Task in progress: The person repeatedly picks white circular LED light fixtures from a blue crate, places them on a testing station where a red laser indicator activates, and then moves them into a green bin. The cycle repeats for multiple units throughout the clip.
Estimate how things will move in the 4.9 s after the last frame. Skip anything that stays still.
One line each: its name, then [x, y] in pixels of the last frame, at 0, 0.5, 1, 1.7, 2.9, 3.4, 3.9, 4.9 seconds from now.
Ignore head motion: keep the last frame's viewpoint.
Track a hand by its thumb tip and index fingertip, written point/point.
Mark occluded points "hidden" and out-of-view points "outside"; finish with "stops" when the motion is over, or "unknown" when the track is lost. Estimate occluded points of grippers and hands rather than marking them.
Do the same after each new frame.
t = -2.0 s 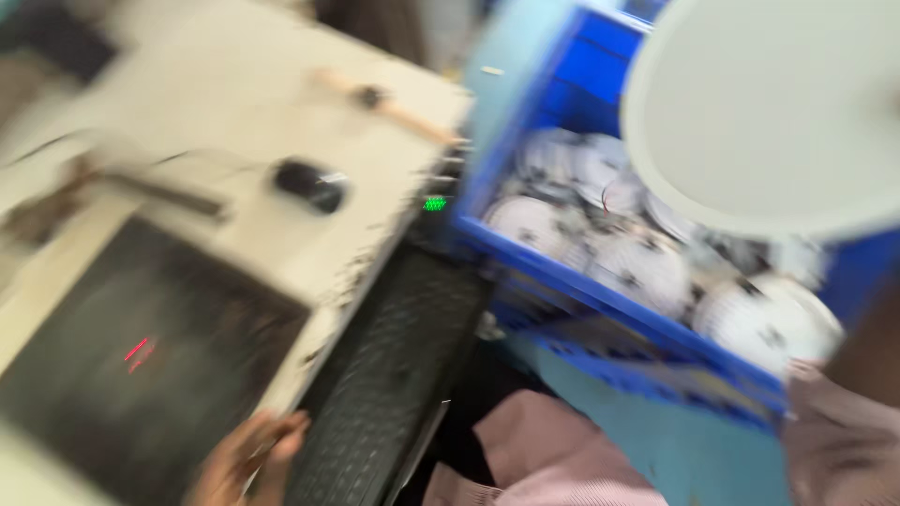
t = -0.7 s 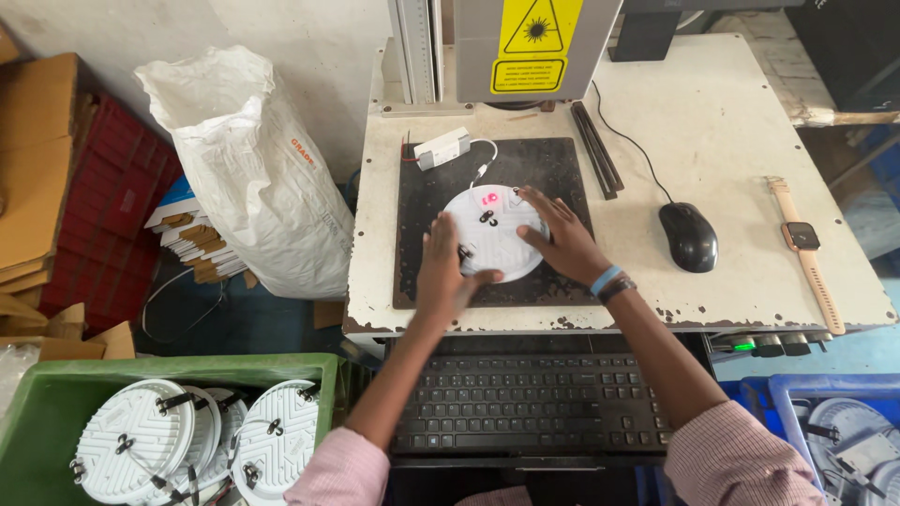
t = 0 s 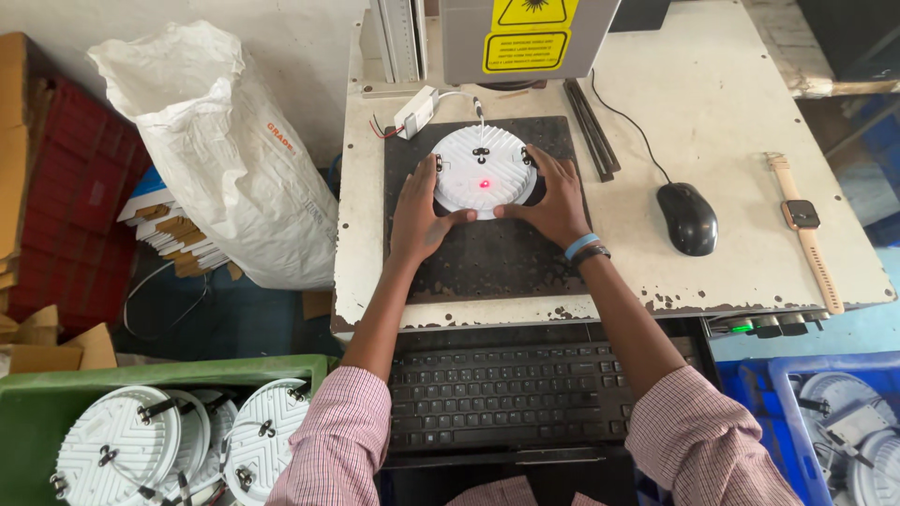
left hand: [480, 221]/[428, 157] [477, 216]/[429, 156] [472, 222]/[420, 162] [400, 200]/[384, 176] [379, 240]/[375, 237] [381, 238]/[376, 230] [383, 237]/[381, 230] [386, 237]/[386, 231]
right hand: [496, 216]/[532, 150] [495, 217]/[532, 150] [490, 224]/[524, 153] [569, 422]/[589, 402] [594, 224]/[581, 215] [604, 232]/[615, 206] [587, 227]/[616, 202] [579, 229]/[588, 213]

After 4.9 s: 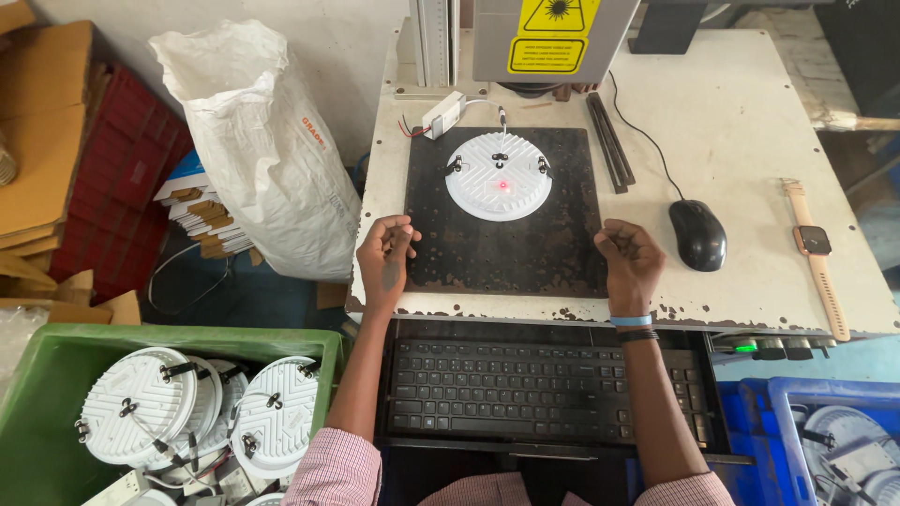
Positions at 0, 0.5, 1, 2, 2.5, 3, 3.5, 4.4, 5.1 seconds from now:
white round LED light fixture with driver: [499, 176] [499, 176] [499, 176] [477, 284] outside [236, 419] [289, 408] hidden hidden
left hand: [409, 226]/[410, 220] [409, 227]/[409, 221] [413, 228]/[415, 227] [501, 323]/[505, 297] outside [191, 405]/[196, 444] [260, 404]/[231, 414] unknown
right hand: [597, 237]/[606, 222] [595, 237]/[605, 222] [594, 238]/[601, 225] [611, 223]/[620, 212] unknown

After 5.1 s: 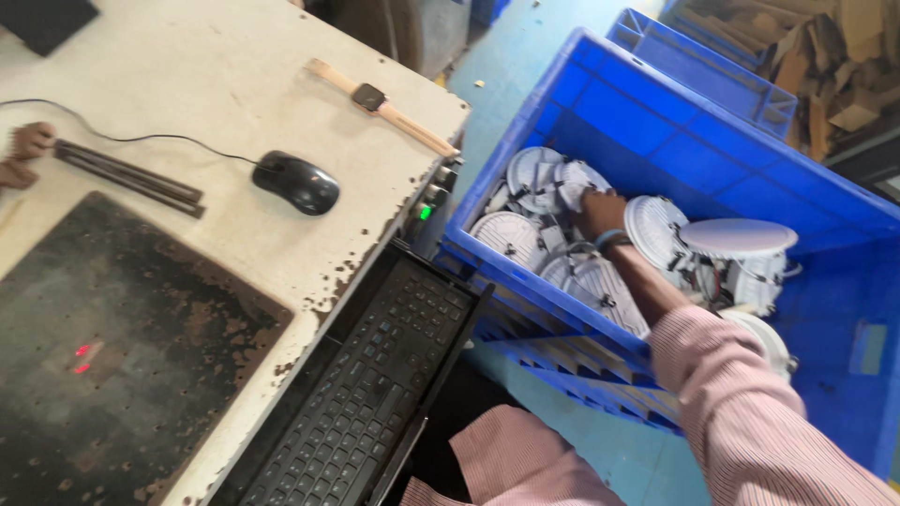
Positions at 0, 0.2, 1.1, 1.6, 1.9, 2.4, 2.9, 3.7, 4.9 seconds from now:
white round LED light fixture with driver: [584, 191] [589, 195] [110, 412] [108, 377] [113, 373] [54, 338] [53, 332] [58, 329] [64, 326]
right hand: [570, 211]/[589, 190] [593, 177]/[607, 155] [227, 344]/[182, 354] [165, 343]/[110, 342] [182, 306]/[149, 288] [151, 326]/[99, 242] [157, 309]/[106, 243] [156, 305]/[107, 241] [406, 387]/[389, 361]

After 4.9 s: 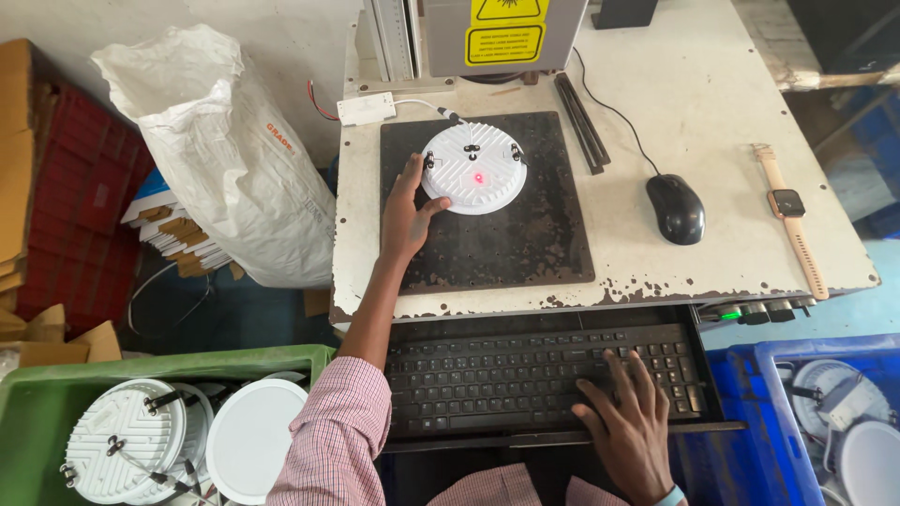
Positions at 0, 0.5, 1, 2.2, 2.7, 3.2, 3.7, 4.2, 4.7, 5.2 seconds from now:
left hand: [453, 201]/[419, 154] [380, 210]/[377, 200] [386, 219]/[382, 212] [385, 222]/[384, 215] [390, 225]/[383, 217] [387, 226]/[373, 211] [386, 226]/[375, 213] [360, 229]/[347, 237] [374, 226]/[356, 255] [379, 215]/[364, 228]
right hand: [577, 411]/[585, 382] [580, 281]/[588, 271] [578, 231]/[585, 226] stops

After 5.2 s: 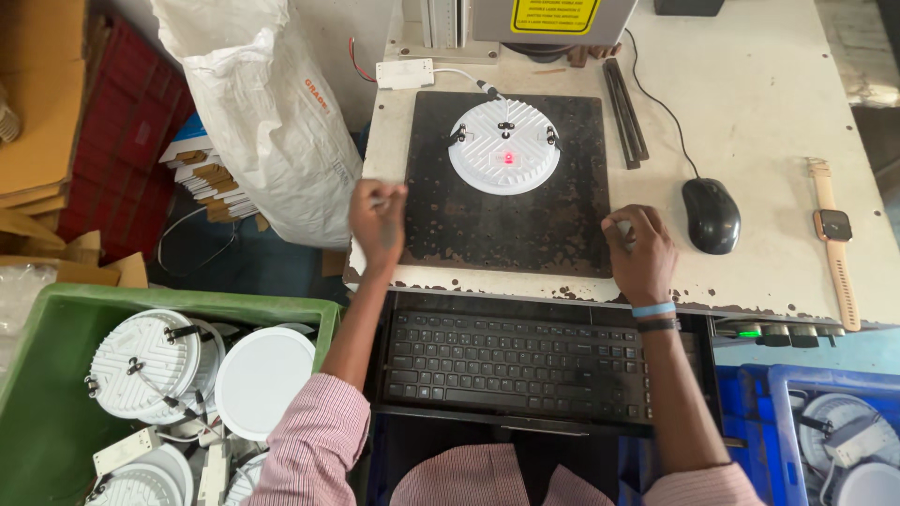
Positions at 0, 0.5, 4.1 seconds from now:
white round LED light fixture with driver: [505, 146] [497, 163] [261, 373]
left hand: [407, 183]/[391, 194] [536, 235]/[505, 180] [408, 269]/[378, 217]
right hand: [603, 225]/[613, 223] [604, 221]/[611, 219] [627, 217]/[622, 206]

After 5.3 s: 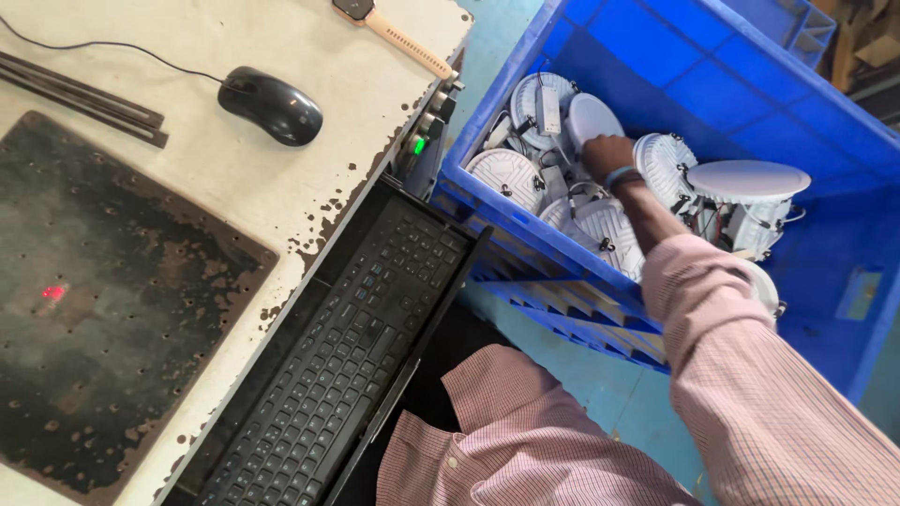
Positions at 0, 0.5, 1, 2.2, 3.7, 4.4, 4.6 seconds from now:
white round LED light fixture with driver: [595, 131] [753, 56] hidden [65, 255] [53, 244] stops
right hand: [582, 148]/[587, 152] [821, 38]/[813, 61] unknown

